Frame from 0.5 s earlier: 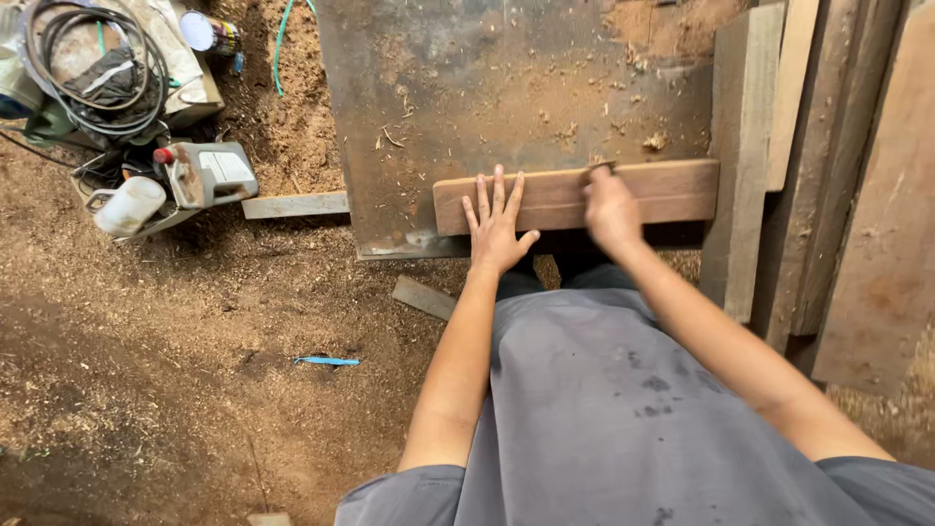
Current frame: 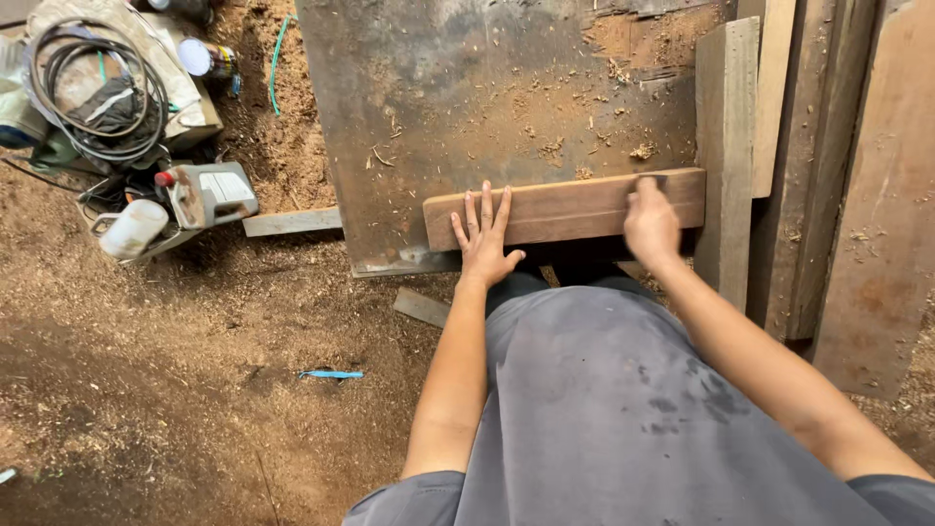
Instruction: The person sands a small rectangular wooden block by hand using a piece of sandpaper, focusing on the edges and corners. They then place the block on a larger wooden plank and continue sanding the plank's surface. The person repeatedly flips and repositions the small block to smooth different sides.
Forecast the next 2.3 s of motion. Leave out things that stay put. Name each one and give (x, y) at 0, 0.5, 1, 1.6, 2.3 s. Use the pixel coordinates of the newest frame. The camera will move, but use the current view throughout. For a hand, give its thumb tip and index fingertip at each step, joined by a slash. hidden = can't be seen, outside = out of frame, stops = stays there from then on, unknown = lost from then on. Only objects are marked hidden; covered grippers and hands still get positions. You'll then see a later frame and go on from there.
rectangular reddish-brown wooden plank: (564, 210) (562, 211) (544, 212) (537, 219) (540, 220)
dark brown piece of sandpaper: (649, 186) (653, 197) (557, 214) (561, 233) (617, 164)
left hand: (524, 260)/(508, 189) (527, 249)/(530, 181) (512, 244)/(525, 184) (512, 250)/(522, 190) (519, 253)/(526, 191)
right hand: (633, 189)/(636, 185) (638, 202)/(640, 204) (554, 232)/(550, 223) (567, 252)/(561, 243) (578, 240)/(590, 185)

